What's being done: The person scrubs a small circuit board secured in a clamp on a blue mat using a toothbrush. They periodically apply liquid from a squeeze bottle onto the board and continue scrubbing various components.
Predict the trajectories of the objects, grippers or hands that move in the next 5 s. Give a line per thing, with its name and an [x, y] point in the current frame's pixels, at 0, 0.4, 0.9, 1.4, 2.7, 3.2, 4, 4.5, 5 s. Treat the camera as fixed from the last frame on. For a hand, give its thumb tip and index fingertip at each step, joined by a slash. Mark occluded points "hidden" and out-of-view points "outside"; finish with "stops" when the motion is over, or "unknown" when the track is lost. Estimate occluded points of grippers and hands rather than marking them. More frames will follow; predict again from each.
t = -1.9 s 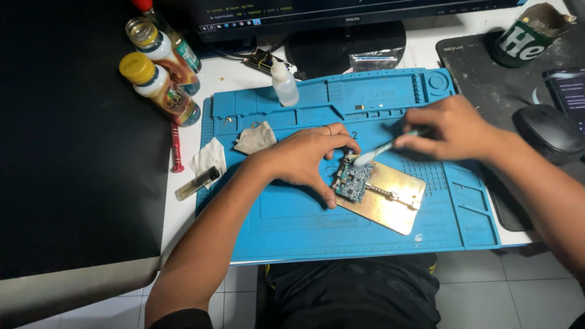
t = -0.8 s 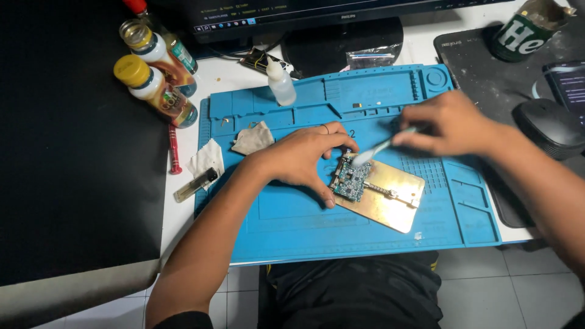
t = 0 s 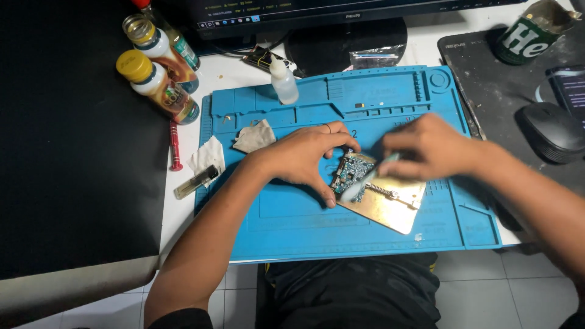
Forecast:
pale green and white toothbrush: [373, 175] [374, 174] [384, 164] [379, 165] [380, 159] [384, 160] [384, 159] [384, 165] [383, 153]
left hand: [333, 210]/[359, 154] [332, 211]/[356, 150] [341, 232]/[347, 203] [280, 307]/[280, 305] [287, 276]/[300, 266] unknown
right hand: [383, 173]/[392, 164] [381, 171]/[391, 160] [391, 165]/[398, 154] [393, 167]/[400, 153] [391, 157]/[403, 147] [395, 156]/[400, 148] [397, 157]/[408, 146] [392, 166]/[401, 156] [396, 153]/[399, 143]

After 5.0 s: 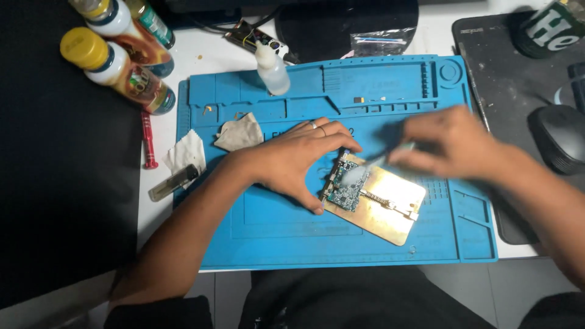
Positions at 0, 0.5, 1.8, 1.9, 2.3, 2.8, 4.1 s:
pale green and white toothbrush: [378, 161] [381, 156] [363, 185] [380, 146] [387, 147] [370, 187] [375, 179]
left hand: [322, 216]/[361, 154] [323, 218]/[354, 154] [321, 219]/[355, 165] [325, 219]/[353, 162] [321, 218]/[351, 165] [322, 218]/[357, 166] [320, 218]/[361, 165]
right hand: [392, 164]/[396, 150] [395, 157]/[409, 150] [375, 183]/[370, 168] [396, 145]/[411, 140] [398, 150]/[420, 139] [380, 186]/[394, 181] [389, 176]/[390, 171]

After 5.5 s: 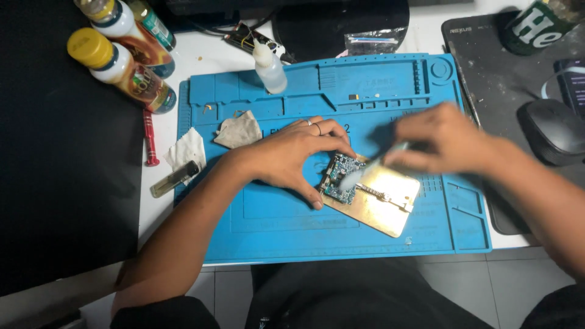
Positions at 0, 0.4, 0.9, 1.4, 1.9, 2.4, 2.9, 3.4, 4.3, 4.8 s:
pale green and white toothbrush: [374, 164] [371, 168] [367, 183] [372, 172] [381, 153] [373, 169] [368, 188] [377, 163] [380, 156] [366, 194]
right hand: [387, 162]/[393, 159] [384, 166]/[392, 163] [376, 184]/[389, 173] [384, 169]/[387, 162] [393, 153]/[406, 141] [386, 166]/[391, 162] [376, 186]/[398, 174] [389, 160]/[396, 154] [393, 156]/[403, 152] [375, 191]/[400, 178]

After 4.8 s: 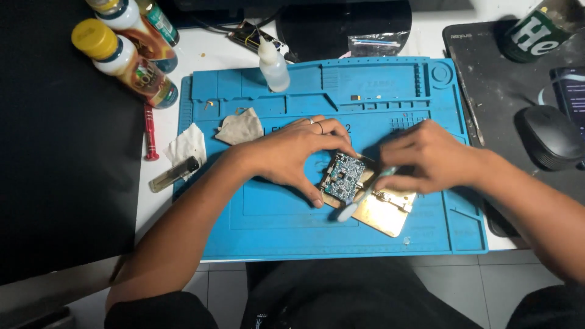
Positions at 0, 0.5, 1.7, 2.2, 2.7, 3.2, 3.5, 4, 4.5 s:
pale green and white toothbrush: [367, 192] [382, 155] [382, 153] [386, 146] [371, 179] [371, 179] [372, 173] [370, 182] [379, 162]
right hand: [376, 189]/[401, 177] [397, 154]/[405, 152] [396, 150]/[401, 148] [399, 143]/[410, 141] [383, 177]/[399, 173] [381, 177]/[391, 173] [382, 171]/[392, 167] [378, 180]/[401, 170] [390, 161]/[400, 157]

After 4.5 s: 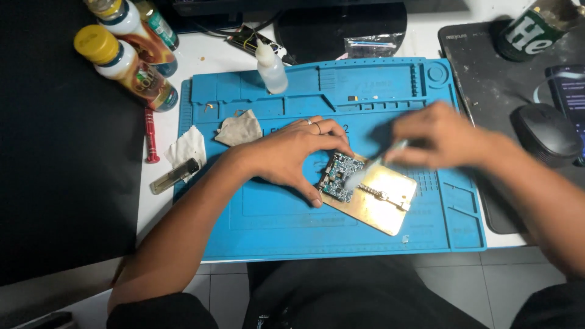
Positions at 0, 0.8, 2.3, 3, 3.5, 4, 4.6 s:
pale green and white toothbrush: [377, 162] [375, 167] [371, 176] [382, 152] [371, 177] [370, 175] [390, 142]
right hand: [388, 160]/[398, 157] [387, 164]/[398, 161] [381, 174]/[389, 169] [395, 150]/[404, 146] [382, 175]/[389, 169] [379, 172]/[389, 169] [400, 142]/[409, 133]

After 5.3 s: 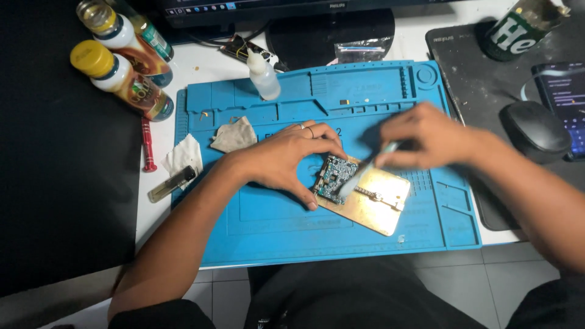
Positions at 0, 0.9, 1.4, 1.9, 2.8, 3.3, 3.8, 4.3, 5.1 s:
pale green and white toothbrush: [367, 166] [375, 152] [381, 142] [370, 159] [361, 176] [361, 176] [370, 159] [364, 145] [363, 158]
right hand: [377, 166]/[387, 160] [387, 149]/[393, 146] [393, 141]/[401, 133] [381, 156]/[391, 154] [371, 172]/[380, 170] [372, 173]/[379, 169] [379, 157]/[389, 149] [390, 145]/[397, 135] [368, 124]/[400, 131]

